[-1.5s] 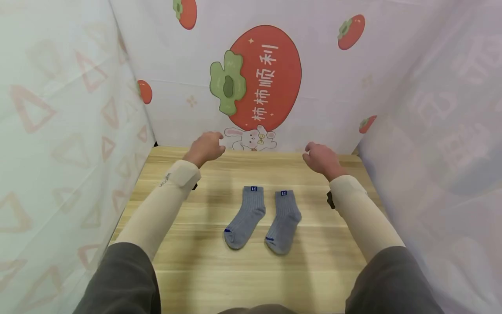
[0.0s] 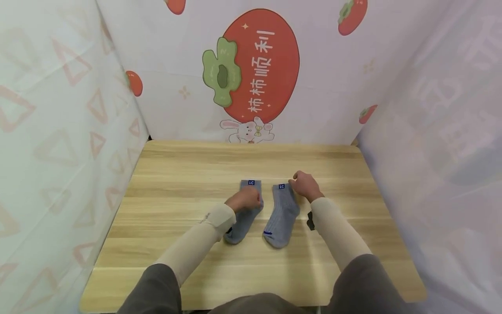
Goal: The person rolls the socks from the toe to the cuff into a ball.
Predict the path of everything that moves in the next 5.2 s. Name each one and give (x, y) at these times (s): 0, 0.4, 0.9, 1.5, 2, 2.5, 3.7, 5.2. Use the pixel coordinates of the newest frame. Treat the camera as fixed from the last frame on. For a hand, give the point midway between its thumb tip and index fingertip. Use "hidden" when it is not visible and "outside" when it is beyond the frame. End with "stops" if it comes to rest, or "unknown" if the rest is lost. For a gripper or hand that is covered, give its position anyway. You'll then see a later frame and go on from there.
grey sock with blue logo: (282, 215) (282, 215) (282, 215) (282, 219) (278, 214) (265, 211) (246, 216) (245, 209)
left hand: (256, 206) (264, 222) (265, 231) (263, 230) (259, 227) (244, 228) (224, 233) (230, 242)
right hand: (293, 181) (294, 191) (293, 196) (293, 196) (289, 191) (276, 188) (259, 191) (243, 229)

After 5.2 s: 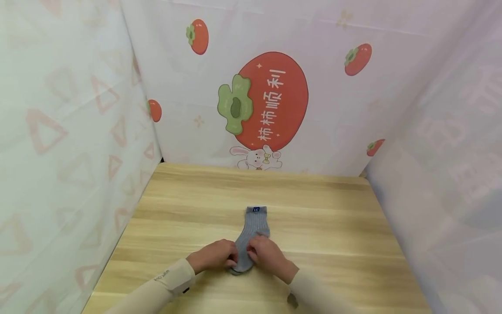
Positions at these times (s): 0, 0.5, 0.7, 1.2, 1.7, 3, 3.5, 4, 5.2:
left hand: (235, 267) (233, 266) (238, 263) (245, 266) (248, 262) (246, 263) (247, 260) (248, 256) (249, 255)
right hand: (248, 254) (241, 276) (246, 272) (251, 270) (254, 266) (250, 264) (251, 260) (252, 257) (254, 254)

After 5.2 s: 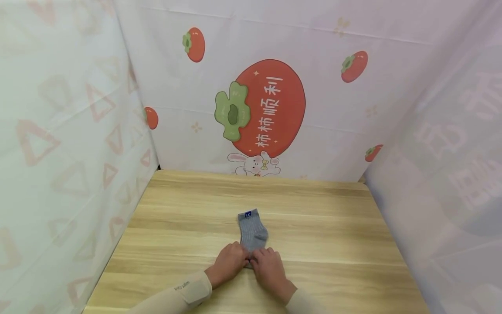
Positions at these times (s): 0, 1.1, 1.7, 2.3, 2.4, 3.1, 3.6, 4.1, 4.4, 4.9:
left hand: (247, 263) (247, 262) (245, 259) (246, 250) (246, 249) (247, 253) (247, 251) (246, 247) (244, 244) (248, 239)
right hand: (252, 263) (251, 263) (253, 257) (253, 249) (253, 249) (253, 254) (253, 251) (253, 245) (256, 244) (258, 242)

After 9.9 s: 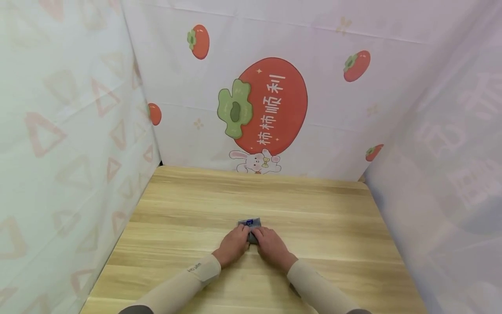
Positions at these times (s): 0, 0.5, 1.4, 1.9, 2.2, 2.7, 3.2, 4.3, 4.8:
grey sock with blue logo: (251, 230) (252, 232) (253, 234) (254, 232) (253, 231) (257, 234) (257, 230) (260, 226) (265, 228)
left hand: (248, 239) (248, 237) (246, 235) (248, 231) (251, 228) (254, 235) (251, 234) (259, 224) (260, 228)
right hand: (254, 237) (253, 238) (256, 237) (257, 231) (257, 232) (259, 231) (257, 229) (264, 221) (265, 222)

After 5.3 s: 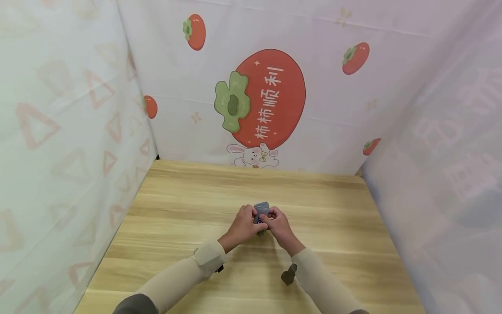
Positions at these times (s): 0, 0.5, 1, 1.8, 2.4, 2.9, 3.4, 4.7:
grey sock with blue logo: (261, 216) (262, 217) (263, 219) (262, 221) (261, 224) (257, 234) (256, 230) (260, 224)
left hand: (262, 222) (260, 224) (259, 222) (256, 224) (253, 217) (249, 219) (245, 225) (251, 232)
right hand: (262, 216) (262, 217) (263, 219) (262, 222) (260, 222) (256, 230) (254, 228) (259, 219)

